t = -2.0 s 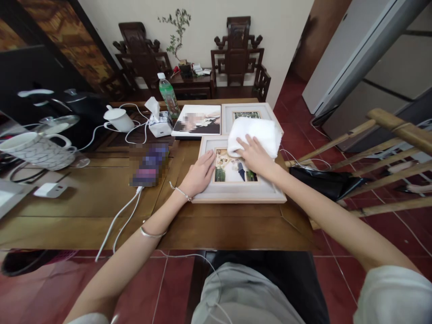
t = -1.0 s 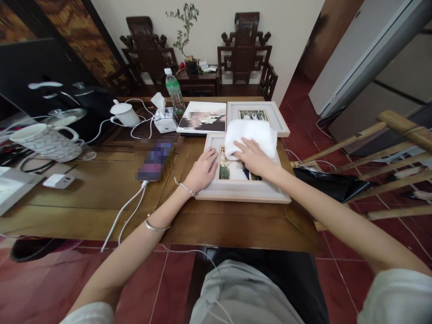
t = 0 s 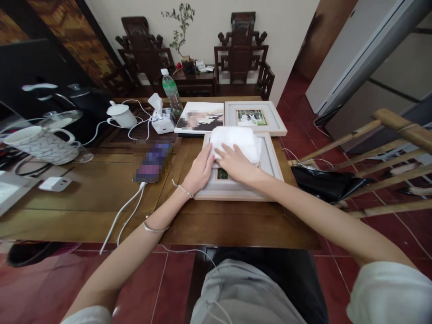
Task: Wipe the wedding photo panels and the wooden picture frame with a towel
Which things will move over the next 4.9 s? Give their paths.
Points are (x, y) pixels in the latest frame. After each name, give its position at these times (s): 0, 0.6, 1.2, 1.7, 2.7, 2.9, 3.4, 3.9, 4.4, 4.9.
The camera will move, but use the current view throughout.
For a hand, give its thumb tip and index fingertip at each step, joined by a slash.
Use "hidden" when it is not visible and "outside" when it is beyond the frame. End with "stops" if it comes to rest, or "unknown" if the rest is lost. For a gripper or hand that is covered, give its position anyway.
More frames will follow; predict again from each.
white folded towel: (235, 145) (273, 174) (299, 177) (256, 177) (287, 159) (294, 176) (229, 126) (281, 133) (274, 144) (233, 133)
left hand: (213, 155)/(213, 145) (210, 162)/(217, 151) (209, 162)/(219, 155) (208, 163)/(218, 155) (207, 164)/(218, 155) (207, 165)/(218, 155) (207, 164)/(218, 155) (207, 165)/(218, 154) (208, 162)/(217, 152) (217, 159)/(215, 140)
right hand: (222, 163)/(217, 162) (256, 192)/(249, 194) (279, 196)/(270, 196) (238, 197)/(234, 194) (278, 178)/(265, 171) (288, 198)/(268, 192) (220, 143)/(213, 142) (267, 146)/(261, 148) (267, 157)/(252, 151) (218, 148)/(212, 144)

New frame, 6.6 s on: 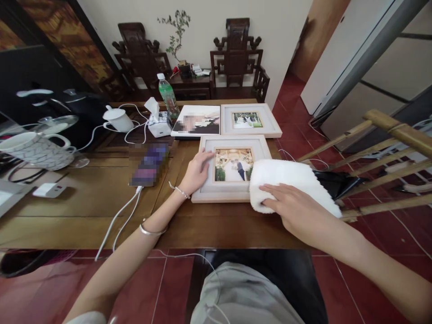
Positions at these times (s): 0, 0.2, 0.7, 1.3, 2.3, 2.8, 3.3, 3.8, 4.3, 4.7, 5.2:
white folded towel: (292, 186) (275, 183) (294, 180) (258, 137) (258, 140) (262, 187) (254, 138) (254, 186) (249, 140) (252, 193) (237, 134)
right hand: (288, 210)/(264, 206) (267, 206)/(247, 202) (290, 203)/(269, 200) (254, 154)/(242, 148) (256, 157)/(243, 154) (266, 207)/(240, 202) (252, 155)/(237, 151) (261, 209)/(232, 205) (248, 158)/(232, 153) (260, 213)/(234, 217) (235, 152)/(220, 148)

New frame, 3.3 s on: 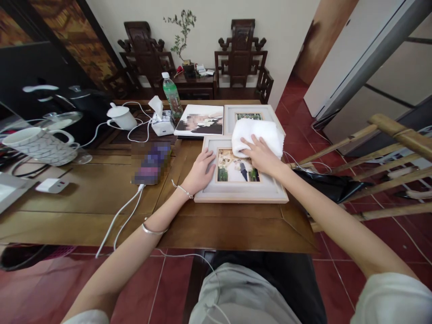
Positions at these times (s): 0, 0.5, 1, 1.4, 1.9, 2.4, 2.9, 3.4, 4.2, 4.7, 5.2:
white folded towel: (258, 139) (257, 187) (253, 141) (255, 194) (240, 135) (244, 190) (233, 139) (275, 136) (280, 142) (297, 181) (239, 177)
left hand: (215, 164)/(218, 156) (215, 164)/(217, 156) (215, 164)/(217, 155) (213, 164)/(217, 155) (213, 163)/(218, 155) (214, 160)/(218, 152) (214, 158)/(213, 145) (209, 164)/(216, 151) (209, 165)/(219, 156) stops
right hand: (255, 156)/(239, 151) (263, 211)/(234, 206) (251, 159)/(235, 154) (263, 215)/(236, 218) (238, 152)/(223, 148) (245, 211)/(223, 211) (219, 155)/(216, 154) (267, 149)/(256, 149) (277, 157)/(261, 155) (292, 202)/(272, 199) (227, 196)/(224, 200)

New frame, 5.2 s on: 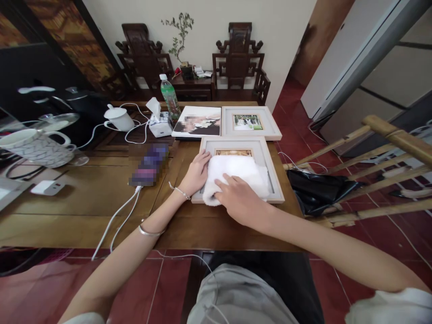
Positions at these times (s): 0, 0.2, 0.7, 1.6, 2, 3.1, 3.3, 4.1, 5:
white folded towel: (236, 178) (274, 182) (264, 137) (253, 148) (253, 158) (254, 173) (252, 192) (244, 179) (233, 172)
left hand: (207, 164)/(215, 157) (207, 164)/(214, 158) (208, 165)/(215, 158) (209, 164)/(215, 158) (209, 165)/(216, 158) (209, 165)/(215, 158) (209, 165)/(215, 157) (210, 164)/(215, 158) (207, 157)/(210, 148)
right hand: (224, 196)/(221, 201) (260, 200)/(250, 199) (259, 153)/(248, 146) (254, 167)/(238, 161) (249, 175)/(235, 169) (254, 191)/(236, 189) (256, 212)/(233, 215) (245, 199)/(225, 197) (237, 192)/(216, 192)

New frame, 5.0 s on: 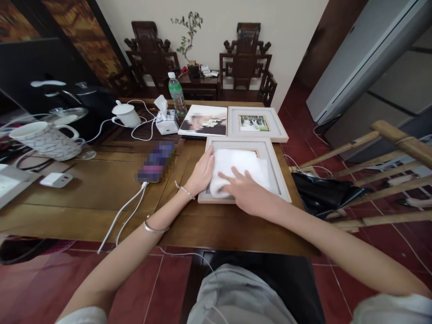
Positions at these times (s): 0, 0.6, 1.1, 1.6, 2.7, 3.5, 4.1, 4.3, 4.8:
white folded towel: (239, 172) (249, 182) (233, 143) (254, 182) (278, 189) (228, 135) (290, 152) (301, 175) (259, 143)
left hand: (214, 156)/(216, 148) (217, 157)/(220, 152) (215, 157)/(214, 142) (222, 164)/(221, 153) (215, 165)/(220, 155) (213, 166)/(225, 161) (210, 167)/(225, 160) (211, 167)/(225, 159) (218, 162)/(221, 152)
right hand: (242, 192)/(221, 191) (252, 203)/(231, 203) (222, 158)/(215, 153) (250, 206)/(235, 203) (263, 208)/(252, 206) (216, 148)/(215, 147) (284, 167)/(273, 169) (294, 191)/(278, 194) (248, 159)/(236, 152)

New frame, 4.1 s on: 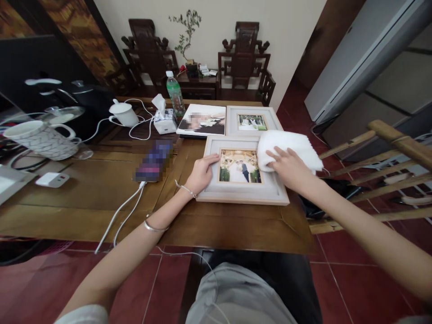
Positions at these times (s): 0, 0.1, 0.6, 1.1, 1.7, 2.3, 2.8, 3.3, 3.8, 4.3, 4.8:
white folded towel: (288, 151) (298, 174) (257, 142) (265, 200) (308, 189) (285, 206) stops
wooden frame with golden-toned wedding photo: (240, 167) (240, 167) (240, 167) (240, 167) (237, 166) (236, 102) (276, 120) (322, 112) (342, 99) (335, 92) (268, 117)
wooden frame with green garden wedding photo: (252, 122) (252, 122) (252, 122) (252, 122) (252, 122) (252, 122) (255, 121) (257, 119) (271, 110) (245, 137) (228, 171)
left hand: (208, 167)/(224, 159) (210, 166)/(223, 159) (217, 161)/(219, 151) (216, 164)/(211, 145) (208, 160)/(207, 157) (194, 107)/(203, 111) (238, 110)/(242, 114) (244, 131)/(240, 132) (246, 126)/(244, 126) (201, 164)/(197, 158) (197, 202)/(195, 197)
right hand: (282, 166)/(271, 168) (292, 190)/(276, 193) (246, 158)/(235, 152) (282, 220)/(252, 229) (323, 214)/(314, 226) (314, 198)/(299, 198) (316, 142)/(318, 133) (369, 142)/(374, 128) (403, 136)/(413, 120) (401, 128)/(417, 108) (297, 129)/(298, 123)

